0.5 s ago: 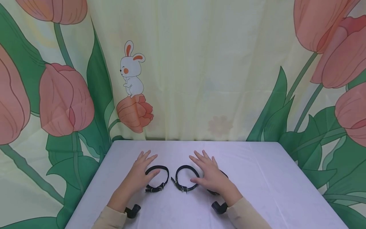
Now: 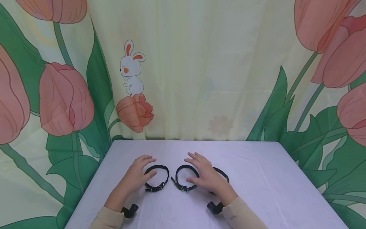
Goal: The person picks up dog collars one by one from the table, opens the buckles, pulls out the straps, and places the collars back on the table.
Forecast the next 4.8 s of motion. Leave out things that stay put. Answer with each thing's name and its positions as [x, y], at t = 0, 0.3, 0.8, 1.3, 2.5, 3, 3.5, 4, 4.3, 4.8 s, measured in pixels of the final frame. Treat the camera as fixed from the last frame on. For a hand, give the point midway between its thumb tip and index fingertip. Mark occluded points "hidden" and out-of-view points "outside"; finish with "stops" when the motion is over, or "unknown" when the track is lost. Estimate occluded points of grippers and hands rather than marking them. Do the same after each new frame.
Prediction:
left hand: [158, 167] [157, 169] [156, 173] [155, 175] [150, 185] [149, 187] [149, 189] [150, 186] [151, 184] [153, 180]
right hand: [187, 171] [185, 171] [179, 173] [175, 177] [165, 184] [163, 187] [162, 187] [163, 187] [163, 184] [165, 181]

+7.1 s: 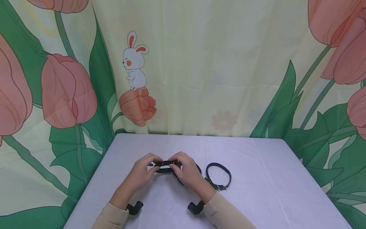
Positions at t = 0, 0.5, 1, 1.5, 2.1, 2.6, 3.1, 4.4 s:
black dog collar: [165, 167] [167, 167] [167, 167] [168, 168] [168, 167] [170, 167] [171, 166] [174, 165]
left hand: [162, 166] [167, 162] [167, 161] [169, 161] [168, 161] [172, 160] [174, 160] [176, 157]
right hand: [171, 164] [171, 161] [173, 160] [173, 160] [177, 156] [177, 156] [178, 156] [187, 149]

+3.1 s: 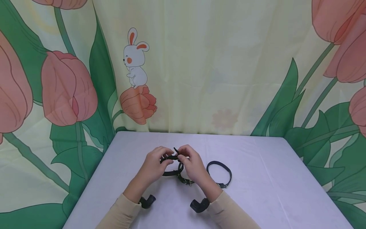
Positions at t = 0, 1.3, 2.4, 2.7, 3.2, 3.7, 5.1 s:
left hand: [175, 158] [177, 156] [178, 159] [177, 159] [178, 160] [176, 157] [169, 151]
right hand: [179, 154] [188, 147] [186, 148] [186, 149] [186, 149] [184, 148] [188, 154]

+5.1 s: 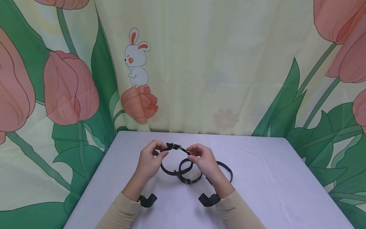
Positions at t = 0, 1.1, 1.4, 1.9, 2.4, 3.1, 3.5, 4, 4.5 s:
black dog collar: [176, 161] [177, 162] [178, 162] [179, 166] [179, 167] [188, 158] [189, 151] [191, 147] [191, 144]
left hand: [170, 150] [171, 149] [171, 149] [168, 147] [165, 146] [162, 143] [161, 140] [162, 135] [161, 135]
right hand: [189, 154] [189, 153] [190, 152] [195, 149] [201, 146] [218, 139] [222, 137] [224, 136] [226, 135]

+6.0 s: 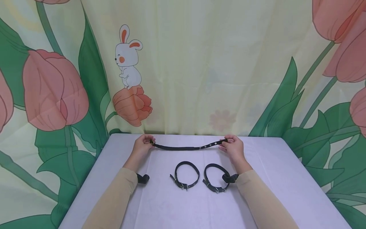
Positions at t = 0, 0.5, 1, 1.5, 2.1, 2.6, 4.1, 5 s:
left hand: [154, 142] [151, 142] [154, 140] [171, 152] [179, 170] [180, 176] [177, 179] [178, 175]
right hand: [226, 140] [229, 141] [227, 139] [211, 146] [196, 168] [192, 178] [189, 185] [192, 173]

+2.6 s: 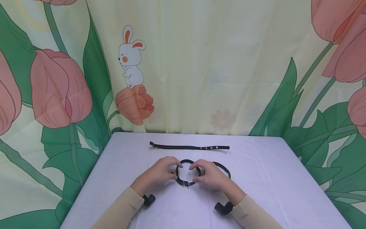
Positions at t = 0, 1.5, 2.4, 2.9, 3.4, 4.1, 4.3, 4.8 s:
black dog collar: [188, 173] [185, 172] [183, 169] [183, 167] stops
left hand: [181, 173] [178, 176] [179, 173] [180, 168] [180, 164] [184, 163] stops
right hand: [193, 176] [190, 183] [193, 170] [193, 168] [192, 166] [186, 163] [186, 162] [188, 160]

